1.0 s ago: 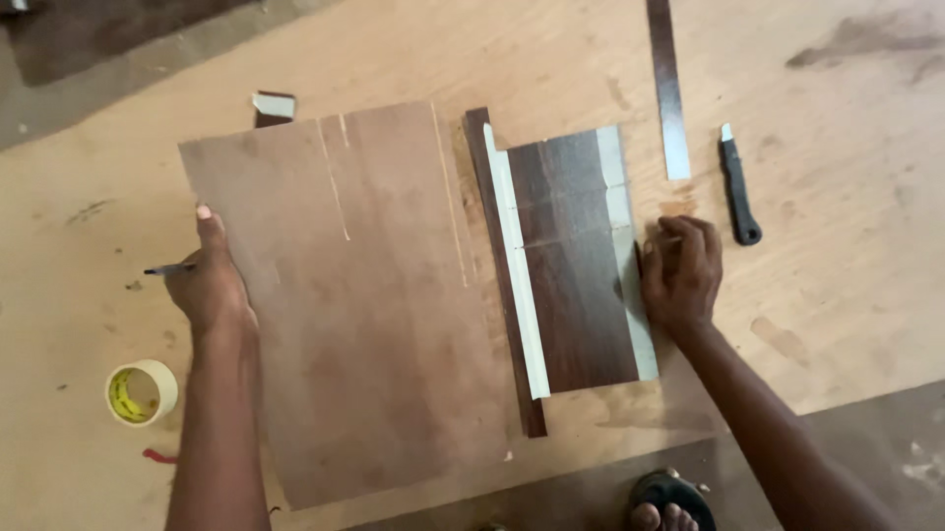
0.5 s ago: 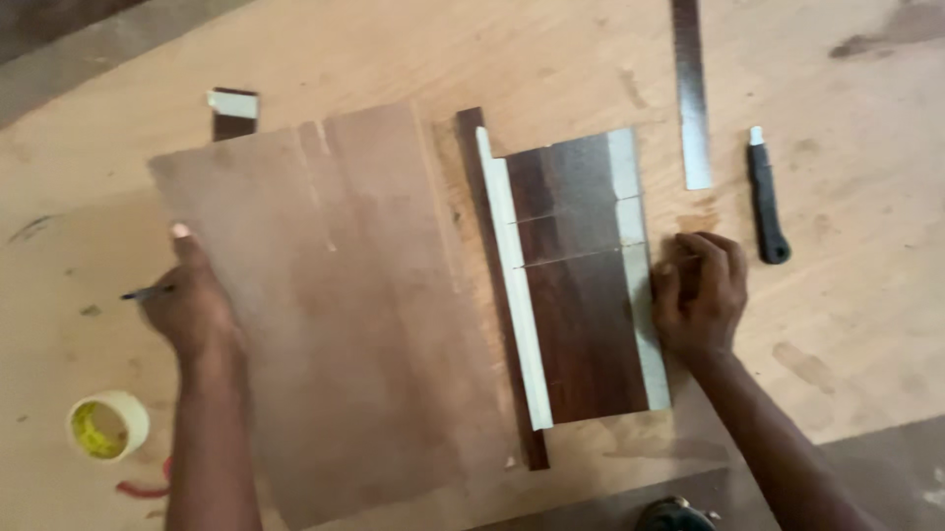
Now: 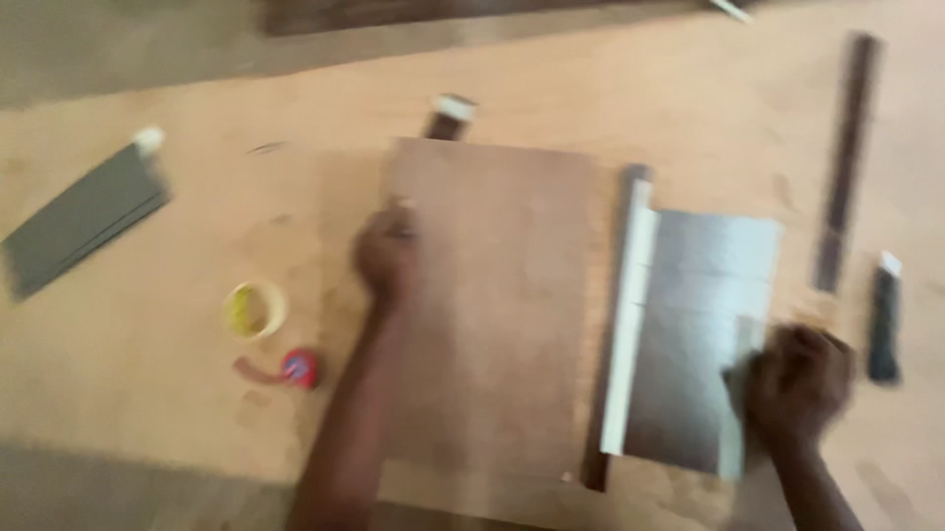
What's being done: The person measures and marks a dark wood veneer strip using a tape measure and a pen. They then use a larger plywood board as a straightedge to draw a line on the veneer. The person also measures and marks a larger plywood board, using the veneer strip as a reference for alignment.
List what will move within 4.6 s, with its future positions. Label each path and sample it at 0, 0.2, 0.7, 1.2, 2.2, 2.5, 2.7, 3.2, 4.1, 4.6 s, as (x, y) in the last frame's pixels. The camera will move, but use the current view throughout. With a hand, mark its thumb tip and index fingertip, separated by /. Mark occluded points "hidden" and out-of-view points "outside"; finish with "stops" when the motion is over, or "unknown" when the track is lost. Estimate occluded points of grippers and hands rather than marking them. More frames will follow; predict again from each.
large brown plywood board: (487, 310) (494, 324) (494, 324) (494, 324) (494, 324) (497, 304) (483, 302) (488, 291) stops
slim dark and silver pen: (405, 265) (428, 281) (485, 335) (567, 410) (594, 422) (579, 404) (555, 408) (606, 399) (598, 308) (599, 309)
red and white tape measure: (301, 369) (301, 369) (304, 374) (585, 414) (608, 420) (589, 402) (562, 407) (622, 402) (601, 291) (607, 296)
left hand: (403, 208)/(397, 222) (413, 263)/(409, 265) (329, 372)/(294, 355) (622, 453)/(573, 385) (616, 435)/(619, 394) (597, 413)/(608, 382) (565, 410)/(576, 383) (641, 425)/(636, 380) (616, 281)/(600, 285) (618, 278)/(605, 295)
right hand: (777, 348)/(796, 344) (775, 355)/(787, 347) (784, 339)/(795, 331) (620, 416)/(579, 409) (674, 426)/(671, 424) (663, 421)/(686, 396) (657, 418)/(674, 379) (643, 396)/(639, 384) (691, 330)/(765, 324) (705, 315)/(757, 327)

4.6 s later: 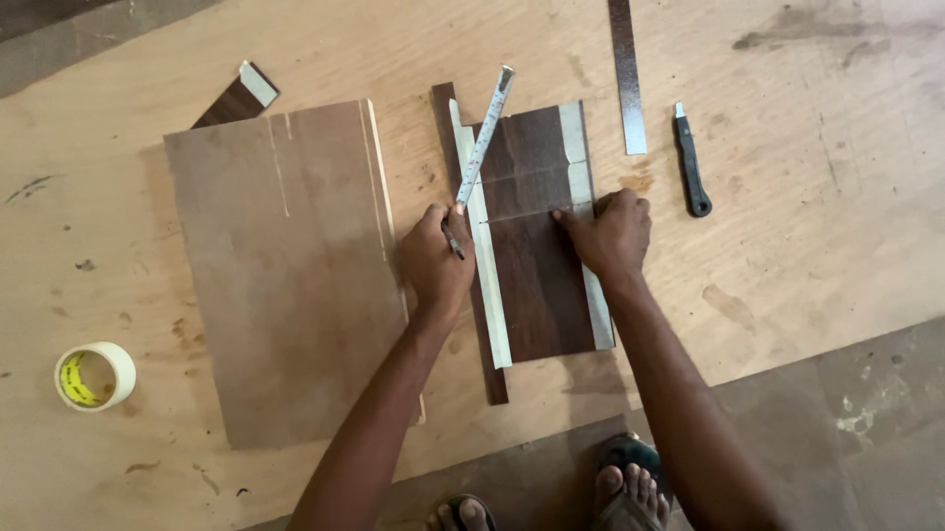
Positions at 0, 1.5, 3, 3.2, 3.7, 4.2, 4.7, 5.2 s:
left hand: (458, 204)/(455, 224) (463, 218)/(450, 218) (464, 222)/(456, 220) (458, 219)/(455, 218) (467, 217)/(452, 213) (468, 228)/(464, 219) stops
right hand: (557, 215)/(604, 211) (596, 205)/(605, 197) (586, 217)/(606, 199) (535, 234)/(543, 211) (474, 255)/(473, 216) stops

